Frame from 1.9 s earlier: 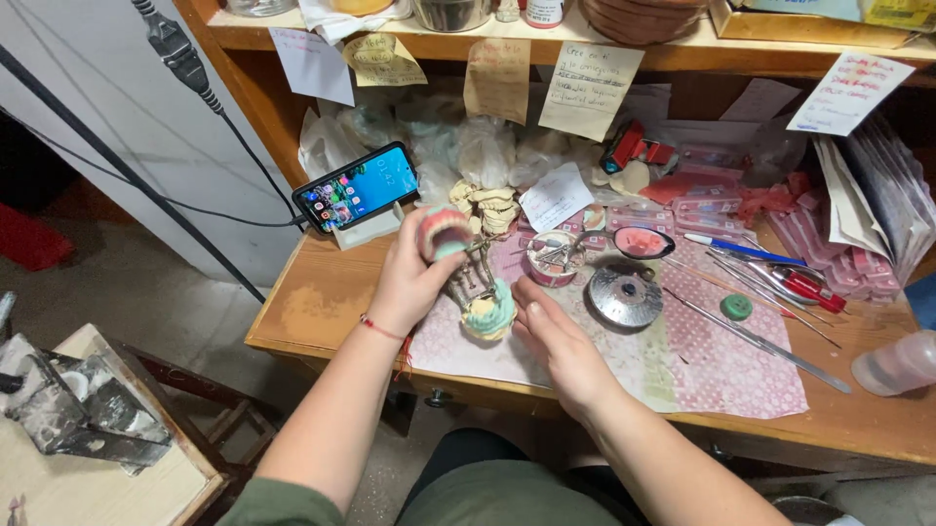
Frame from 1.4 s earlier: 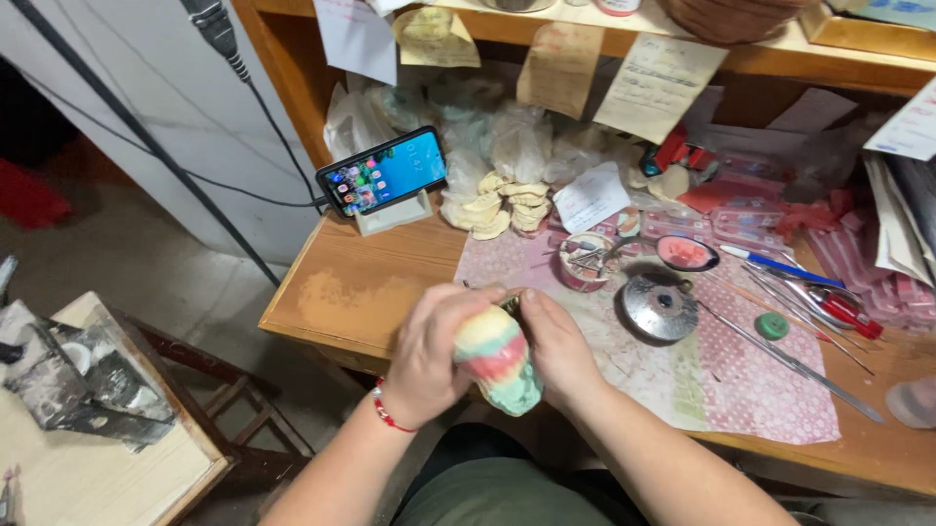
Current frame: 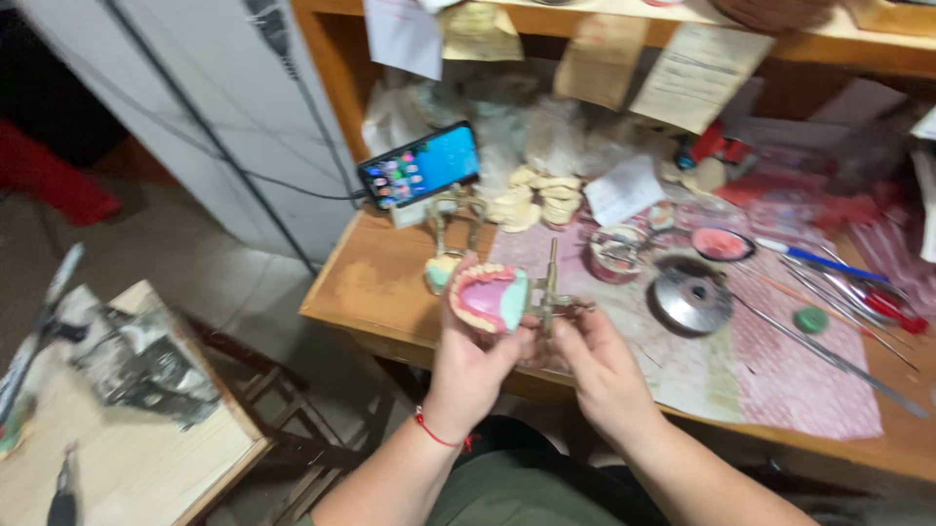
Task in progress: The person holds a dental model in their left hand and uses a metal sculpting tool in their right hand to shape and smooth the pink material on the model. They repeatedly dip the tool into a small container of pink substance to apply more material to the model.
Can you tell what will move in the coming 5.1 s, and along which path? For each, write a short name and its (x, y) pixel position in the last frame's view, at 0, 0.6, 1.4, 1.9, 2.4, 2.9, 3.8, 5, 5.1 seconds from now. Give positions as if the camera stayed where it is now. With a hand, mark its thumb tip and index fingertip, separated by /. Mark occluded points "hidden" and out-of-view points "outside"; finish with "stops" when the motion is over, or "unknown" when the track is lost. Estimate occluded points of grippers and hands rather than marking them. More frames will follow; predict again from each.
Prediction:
upper denture model with pink wax and brass hinge arm: (490, 297) (609, 418) (640, 341) (630, 318) (619, 301) (631, 278) (641, 303) stops
metal sculpting tool: (778, 330) (778, 330) (798, 337) (803, 333) (874, 371) (801, 332) (778, 326) stops
left hand: (527, 334)/(474, 261) (617, 440)/(636, 390) (651, 382)/(656, 307) (628, 358)/(639, 290) (634, 348)/(624, 270) (637, 325)/(631, 247) (645, 339)/(652, 268) (640, 338)/(638, 265) (644, 340)/(640, 268)
right hand: (558, 329)/(545, 315) (617, 336)/(605, 339) (833, 364)/(832, 355) (823, 377)/(812, 365) (853, 365)/(825, 340) (807, 312)/(793, 317) (795, 318)/(773, 311) stops

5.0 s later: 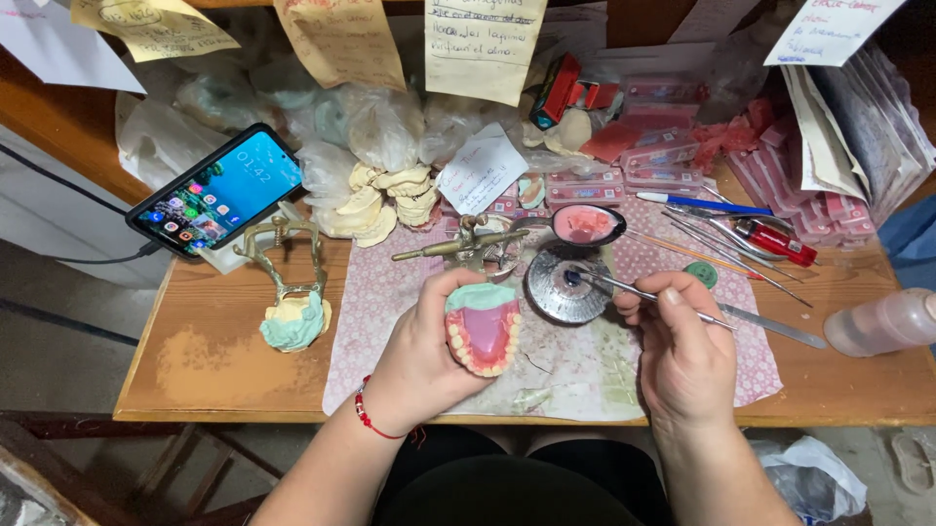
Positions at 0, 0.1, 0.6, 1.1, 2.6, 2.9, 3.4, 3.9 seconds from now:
upper denture model with pink wax and brass hinge arm: (481, 326) (483, 327) (483, 326) (480, 323) (465, 350) stops
metal sculpting tool: (652, 298) (653, 298) (653, 297) (654, 297) (566, 415) (560, 413) (554, 415) (546, 412)
left hand: (497, 364)/(475, 278) (502, 365)/(478, 280) (503, 368)/(476, 283) (511, 370)/(474, 278) (474, 390)/(464, 313) stops
right hand: (666, 296)/(645, 284) (667, 296)/(644, 285) (665, 297)/(645, 285) (667, 295)/(647, 283) (524, 404)/(554, 415) (521, 403)/(548, 416) (514, 402)/(539, 417) (508, 396)/(531, 408)

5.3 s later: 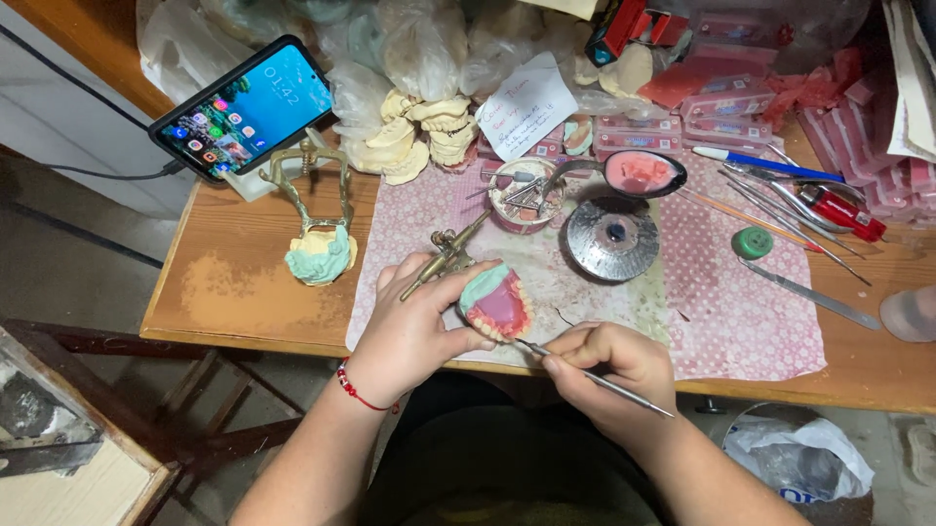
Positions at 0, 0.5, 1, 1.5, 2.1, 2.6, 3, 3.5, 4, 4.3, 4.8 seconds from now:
metal sculpting tool: (591, 376) (582, 375) (583, 373) (580, 374) (582, 372) (573, 372) (568, 377) (588, 372) (538, 344) (534, 351) (524, 346)
right hand: (548, 364)/(570, 377) (536, 353)/(559, 373) (539, 357)/(560, 373) (538, 357)/(558, 376) (539, 360)/(557, 371) (531, 352)/(561, 370) (526, 351)/(555, 375) (546, 347)/(563, 362) (519, 325)/(522, 334) (502, 330)/(510, 333) (483, 337)/(502, 333)

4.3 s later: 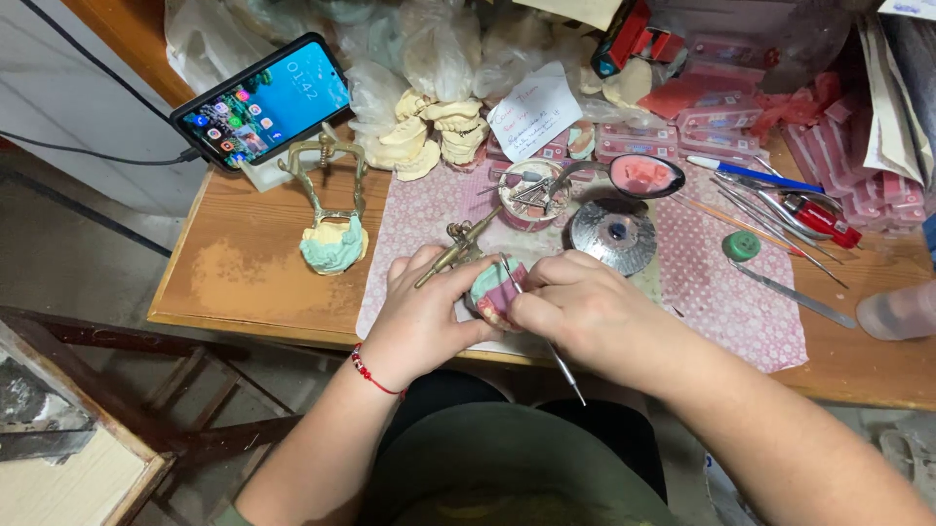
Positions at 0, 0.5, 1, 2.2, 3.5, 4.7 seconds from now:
metal sculpting tool: (546, 333) (536, 329) (643, 303) (745, 151) (677, 199) (747, 159)
right hand: (517, 312)/(522, 316) (497, 320)/(515, 317) (575, 281)/(612, 289) (690, 147)/(728, 141) (683, 195)/(671, 165) (701, 160)/(741, 154)

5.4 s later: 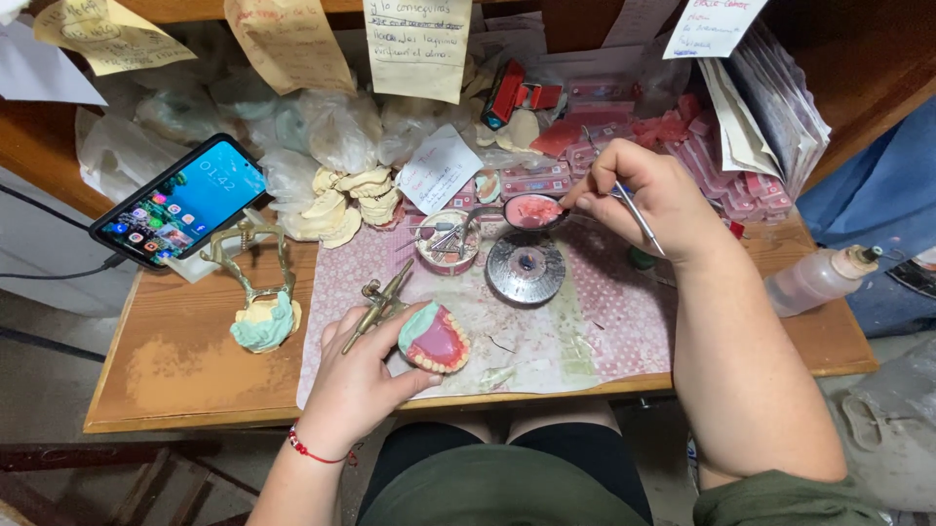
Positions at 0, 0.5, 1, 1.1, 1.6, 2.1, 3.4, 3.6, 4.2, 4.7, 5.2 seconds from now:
upper denture model with pink wax and brass hinge arm: (433, 338) (432, 338) (368, 316) (361, 316) (363, 323) (386, 297) (434, 282) (437, 287) (440, 290) (444, 298) (436, 288)
metal sculpting tool: (626, 199) (673, 188) (638, 265) (602, 285) (593, 276) (592, 265) (604, 261) stops
left hand: (439, 379)/(429, 306) (439, 383)/(428, 309) (394, 360)/(357, 287) (391, 362)/(350, 286) (398, 367)/(355, 291) (422, 349)/(387, 260) (447, 329)/(427, 240) (444, 324)/(437, 239) (442, 323)/(437, 248) (454, 316)/(443, 255) (451, 320)/(433, 252)
right hand: (582, 198)/(610, 194) (624, 182)/(652, 177) (587, 272)/(622, 257) (541, 323)/(590, 280) (550, 284)/(590, 266) (581, 256)/(585, 256) (604, 253)/(587, 244) stops

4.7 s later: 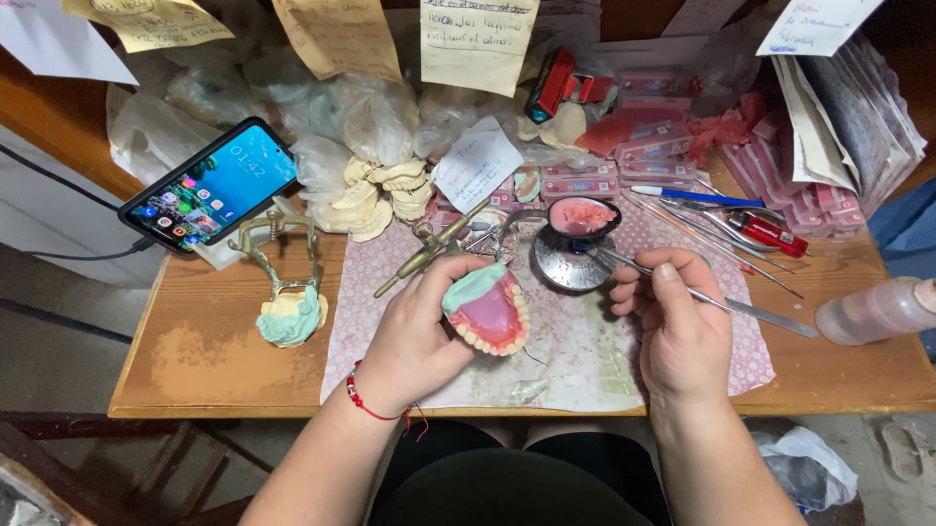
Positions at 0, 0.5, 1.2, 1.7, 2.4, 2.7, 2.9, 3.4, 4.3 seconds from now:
upper denture model with pink wax and brass hinge arm: (486, 308) (476, 296) (475, 302) (472, 291) (479, 299) (480, 299) (480, 300) (480, 299) (494, 301)
left hand: (494, 328)/(487, 262) (490, 332)/(476, 257) (496, 335)/(482, 252) (490, 334)/(474, 242) (497, 340)/(486, 249) (498, 341)/(486, 248) (498, 339)/(487, 249) (495, 339)/(487, 249) (514, 341)/(482, 283)

